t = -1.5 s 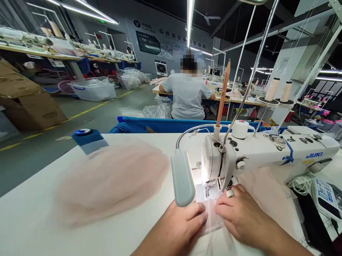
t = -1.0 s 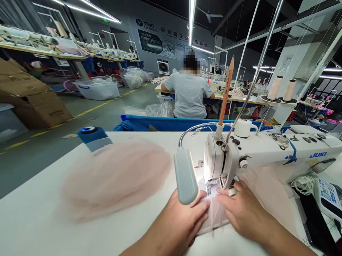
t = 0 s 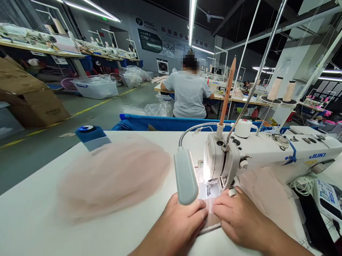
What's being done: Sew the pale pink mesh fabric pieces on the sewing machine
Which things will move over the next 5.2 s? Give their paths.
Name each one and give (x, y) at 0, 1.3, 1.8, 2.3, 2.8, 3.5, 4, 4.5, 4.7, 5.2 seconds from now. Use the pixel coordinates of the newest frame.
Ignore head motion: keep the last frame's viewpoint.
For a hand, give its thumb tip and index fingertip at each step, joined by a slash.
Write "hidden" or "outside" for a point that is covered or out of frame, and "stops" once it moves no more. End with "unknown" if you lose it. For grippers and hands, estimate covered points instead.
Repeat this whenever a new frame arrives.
pale pink mesh fabric piece: (210, 210) (208, 203) (208, 192) (195, 217) (189, 229) (202, 224) (205, 227) (204, 228) (204, 229) (202, 226)
left hand: (198, 212)/(204, 221) (200, 205)/(208, 212) (197, 200)/(207, 195) (189, 197)/(178, 218) unknown
right hand: (221, 216)/(216, 221) (219, 206)/(214, 211) (219, 201)/(211, 198) (209, 218)/(198, 212) (202, 233)/(202, 242) (210, 222)/(208, 208) (209, 214)/(211, 215) (213, 212)/(215, 219) (213, 212)/(215, 219) (209, 216)/(208, 213)

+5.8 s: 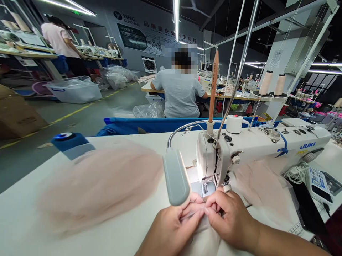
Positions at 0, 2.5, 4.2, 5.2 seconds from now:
pale pink mesh fabric piece: (201, 226) (203, 208) (206, 210) (198, 216)
left hand: (203, 209)/(204, 211) (190, 214)/(198, 217) (199, 211)/(204, 217) (190, 195)/(193, 201)
right hand: (208, 209)/(208, 213) (214, 204)/(211, 211) (220, 208)/(214, 214) (217, 204)/(205, 203)

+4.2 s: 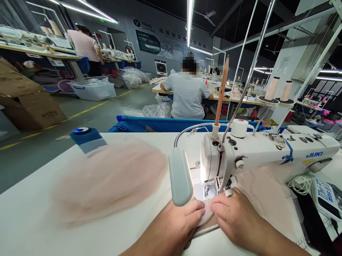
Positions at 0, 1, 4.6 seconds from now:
pale pink mesh fabric piece: (206, 213) (198, 219) hidden
left hand: (200, 214)/(204, 221) (191, 196)/(194, 203) unknown
right hand: (221, 213)/(214, 219) (218, 208)/(206, 206) unknown

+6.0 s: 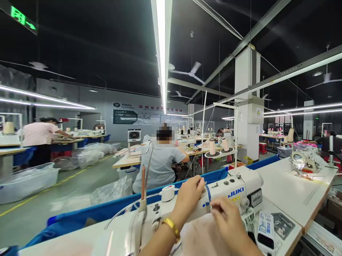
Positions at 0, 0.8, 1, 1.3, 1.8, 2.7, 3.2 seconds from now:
right hand: (211, 213)/(207, 212) (204, 190)/(202, 191) (190, 193)/(193, 196) (203, 184)/(207, 184) (207, 192)/(207, 196) (200, 191)/(208, 194) (200, 193)/(205, 197)

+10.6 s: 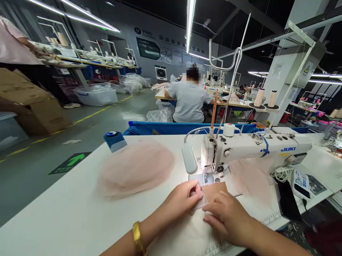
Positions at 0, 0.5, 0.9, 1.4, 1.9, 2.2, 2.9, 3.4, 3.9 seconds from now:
pale pink mesh fabric piece: (197, 220) (197, 226) (199, 223) (199, 224) (200, 225) (200, 227) (205, 224) (204, 224) (202, 223)
left hand: (201, 196)/(195, 198) (201, 197)/(197, 194) (203, 196)/(199, 194) (204, 192)/(200, 196) (206, 201)/(202, 193) (209, 207)/(203, 198) (209, 210)/(199, 202) (209, 204)/(201, 206) (209, 200)/(205, 209)
right hand: (206, 219)/(204, 216) (204, 206)/(207, 207) (205, 204)/(208, 205) (202, 207)/(207, 207) (208, 203)/(211, 208) (212, 201)/(211, 206) (216, 209)/(218, 203) (205, 206)/(211, 205) (203, 205)/(210, 198)

